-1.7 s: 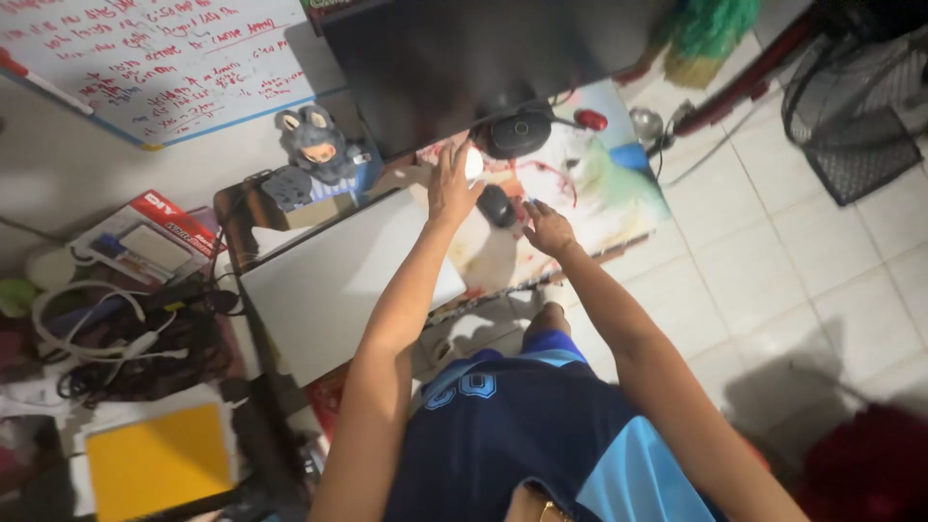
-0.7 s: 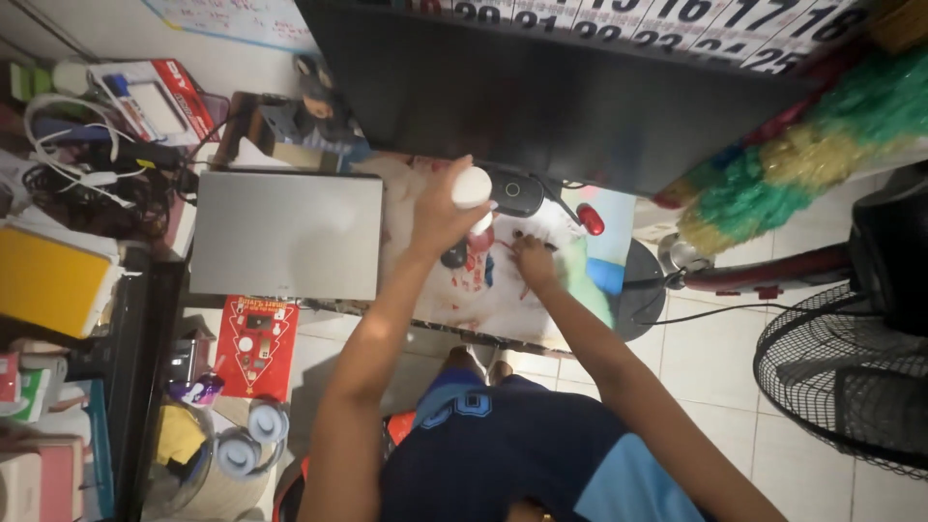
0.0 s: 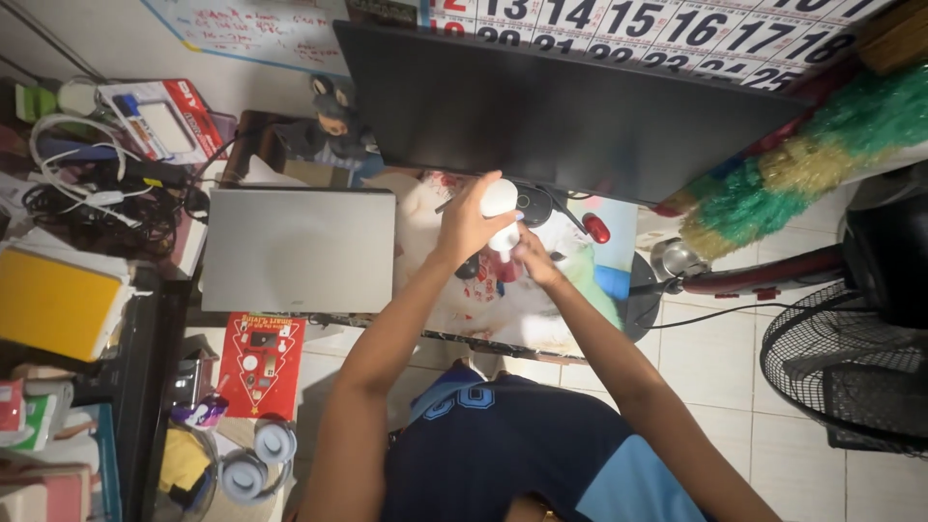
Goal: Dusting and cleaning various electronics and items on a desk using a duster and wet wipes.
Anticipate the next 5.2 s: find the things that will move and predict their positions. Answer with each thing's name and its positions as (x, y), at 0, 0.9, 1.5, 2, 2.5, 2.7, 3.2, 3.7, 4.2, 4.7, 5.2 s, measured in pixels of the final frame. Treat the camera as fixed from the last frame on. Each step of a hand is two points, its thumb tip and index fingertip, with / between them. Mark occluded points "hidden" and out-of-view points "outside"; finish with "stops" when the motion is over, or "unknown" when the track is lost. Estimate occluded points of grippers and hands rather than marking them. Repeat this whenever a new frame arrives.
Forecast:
white spray bottle: (500, 212) (529, 224) (459, 256) (586, 274) (684, 289) (683, 289) (608, 259) (525, 267) (493, 270) (293, 316) (182, 349)
black computer mouse: (467, 267) (465, 255) (339, 248) (423, 260) stops
small red oval gadget: (596, 228) (596, 228) (596, 228) (596, 228) hidden hidden hidden (461, 318) (427, 322) (228, 358) (214, 375)
thin red cord: hidden hidden hidden hidden hidden hidden hidden hidden (442, 330) (220, 379) outside
left hand: (518, 217)/(501, 173) (474, 267)/(449, 241) (362, 253)/(323, 239) (538, 267)/(549, 242) (617, 250)/(626, 241) (630, 258)/(637, 252) (565, 253)/(558, 255) (473, 315)/(458, 313) (434, 314)/(420, 318) (237, 357)/(202, 359) (211, 379)/(188, 366)
right hand: (514, 247)/(502, 218) (512, 250)/(520, 229) (450, 280)/(455, 253) (560, 288)/(580, 264) (650, 298)/(676, 279) (652, 297)/(674, 276) (582, 279)/(596, 248) (513, 290)/(511, 262) (486, 295)/(485, 270) (309, 339)/(296, 308) (209, 365)/(193, 332)

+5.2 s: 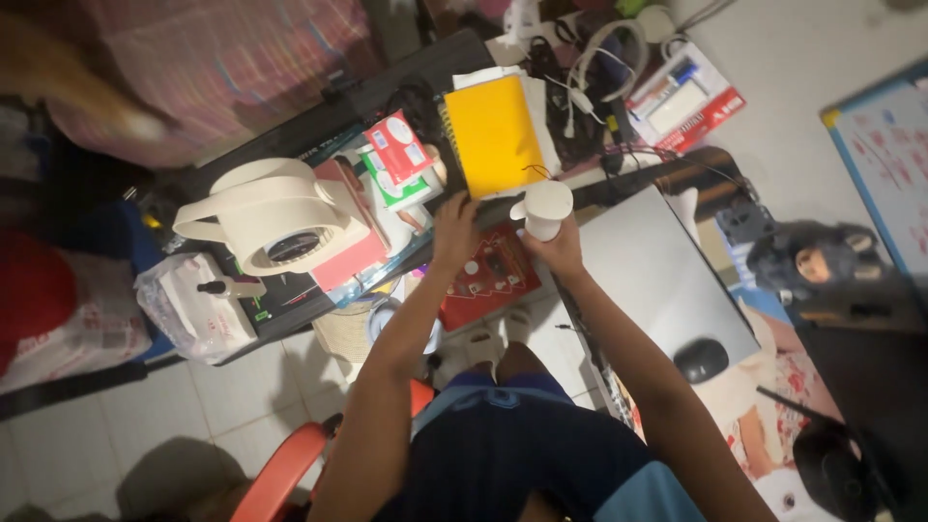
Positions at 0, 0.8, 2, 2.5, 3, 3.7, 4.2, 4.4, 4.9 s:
white spray bottle: (547, 210) (384, 56) (421, 38) (421, 38) hidden hidden hidden hidden hidden
small red oval gadget: (479, 220) (451, 214) stops
thin red cord: (536, 170) (444, 67) (458, 40) (467, 88) (477, 145) stops
left hand: (472, 223)/(476, 200) (412, 75)/(367, 51) (451, 94)/(390, 63) (469, 150)/(474, 131) (730, 255)/(753, 250) outside outside outside outside
right hand: (521, 232)/(540, 197) (466, 88)/(457, 51) (460, 100)/(452, 95) (488, 169)/(493, 171) (719, 277)/(725, 256) outside outside outside outside

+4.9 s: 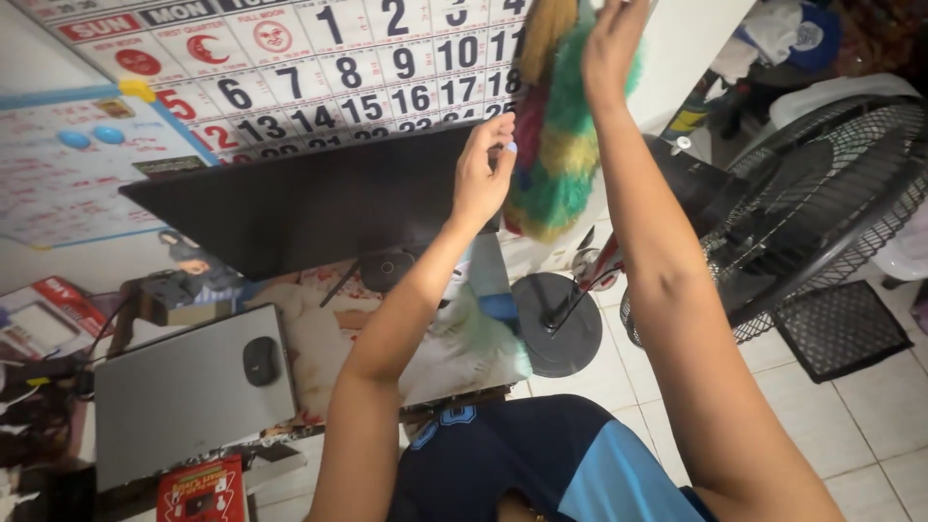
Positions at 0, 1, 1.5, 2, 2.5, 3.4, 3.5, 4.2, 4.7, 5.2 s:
green and yellow duster: (566, 145) (509, 180) (311, 167) (395, 162) (367, 190) (320, 129) (362, 114) (319, 121) (336, 103) (372, 224)
left hand: (509, 146)/(509, 114) (278, 273)/(260, 230) (137, 379)/(126, 351) (229, 351)/(226, 333) (204, 381)/(200, 368) (81, 154)/(91, 140) (177, 130)/(181, 114) (127, 141)/(142, 138) (44, 211)/(38, 186) (221, 266)/(221, 253)
right hand: outside (299, 272)/(265, 256) (378, 160)/(361, 133) (345, 112)/(335, 85) (403, 59)/(414, 61) (488, 98)/(506, 70) (494, 96)/(505, 72) (491, 89)/(511, 63) (547, 83)/(543, 65) (437, 96)/(439, 74)

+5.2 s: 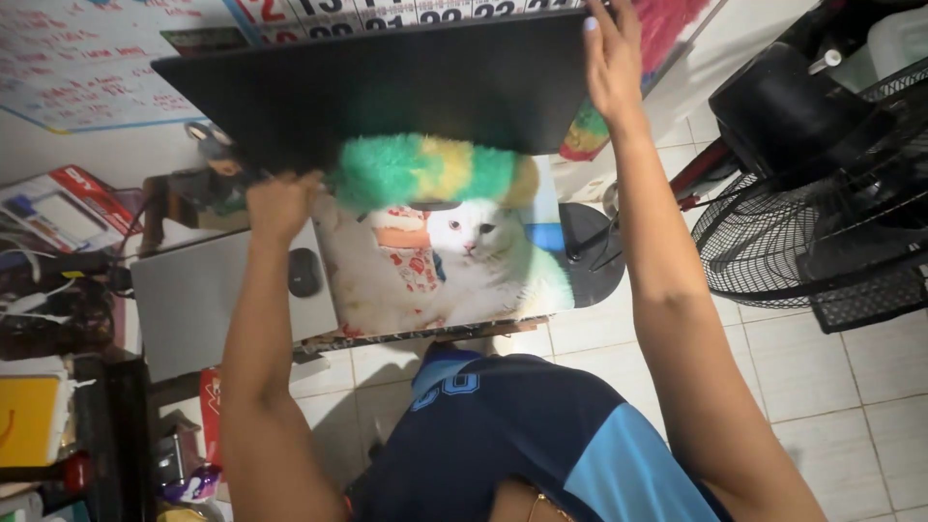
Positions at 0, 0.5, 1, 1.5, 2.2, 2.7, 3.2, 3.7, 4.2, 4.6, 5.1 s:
green and yellow duster: (432, 170) (401, 167) (363, 180) (314, 182) (384, 151) (440, 145) (423, 172) (390, 236) (451, 252) (456, 280) (437, 283)
black oval speaker: (435, 204) (435, 204) (435, 204) (435, 204) (435, 204) (435, 204) (435, 204) (481, 234) (483, 246) (485, 255) (487, 266)
left hand: (320, 191)/(320, 177) (282, 200)/(286, 184) (240, 224)/(238, 211) (167, 225)/(170, 211) (257, 208)/(256, 194) (320, 198)/(322, 184) (305, 233)/(305, 224) (303, 311)/(303, 303) (381, 339)/(382, 327) (399, 378)/(399, 361) (400, 391)/(399, 376)
right hand: (594, 21)/outside (538, 33)/(546, 4) (402, 82)/(408, 42) (373, 80)/(373, 41) (362, 91)/(361, 49) (446, 64)/(449, 27) (556, 167)/(554, 168) (479, 231)/(481, 194) (484, 231)/(481, 211) (474, 252)/(472, 233) (522, 262)/(520, 241)

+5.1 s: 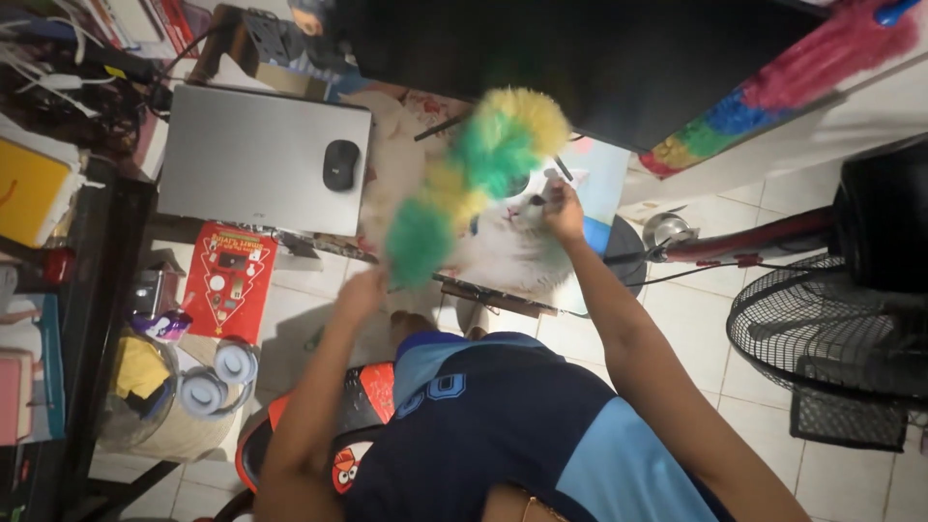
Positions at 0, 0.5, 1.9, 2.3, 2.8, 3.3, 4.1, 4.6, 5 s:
green and yellow duster: (457, 186) (451, 219) (586, 227) (576, 214) (510, 221) (584, 164) (559, 186) (494, 190) (467, 196)
black oval speaker: (516, 184) (508, 141) (619, 274) (625, 228) (611, 248) (583, 255) (632, 272) (592, 240) (572, 223)
left hand: (381, 275)/(385, 262) (357, 283)/(362, 264) (452, 256)/(464, 251) (459, 271)/(467, 265) (423, 254)/(431, 245) (507, 218)/(513, 208) (468, 212)/(480, 200) (416, 262)/(425, 245) (405, 278)/(410, 260)
right hand: (546, 203)/(554, 180) (526, 204)/(530, 173) (643, 259)/(615, 222) (653, 247)/(624, 218) (622, 244)/(629, 239) (570, 254)/(609, 246) (635, 268)/(662, 266) (585, 231)/(622, 227) (557, 225)/(596, 210)

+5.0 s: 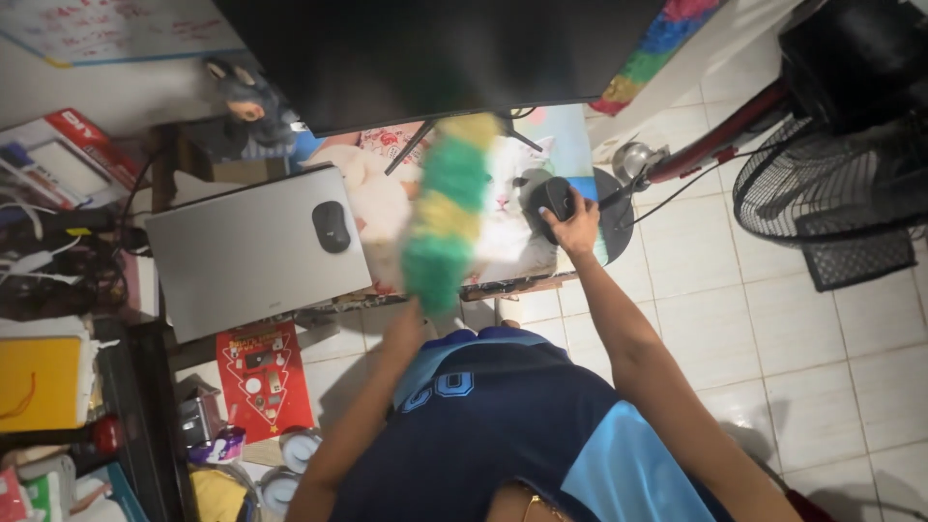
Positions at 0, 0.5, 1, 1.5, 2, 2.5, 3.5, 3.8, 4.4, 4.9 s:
green and yellow duster: (448, 215) (381, 201) (378, 203) (396, 200) (434, 192) (440, 230) (159, 280) (144, 266) (139, 237) (127, 226)
black oval speaker: (552, 206) (531, 213) (549, 241) stops
grey bunny-eared plush doll: (246, 109) (246, 109) (246, 109) (246, 109) (246, 109) (246, 109) (246, 109) (246, 109) (248, 114) (228, 146)
left hand: (417, 311)/(416, 292) (362, 304)/(356, 289) (364, 300)/(359, 285) (403, 280)/(399, 271) (423, 290)/(420, 271) (421, 337)/(417, 316) (157, 411)/(149, 411) (70, 381)/(55, 366) (28, 300)/(41, 271) (12, 273)/(37, 246)
right hand: (540, 213)/(570, 186) (523, 237)/(540, 197) (442, 233)/(453, 200) (503, 183)/(493, 182) (525, 109)/(484, 106) (461, 154)/(459, 140) (371, 216)/(379, 217) (374, 220)/(382, 231) (243, 132)/(257, 87) (239, 151)/(246, 149)

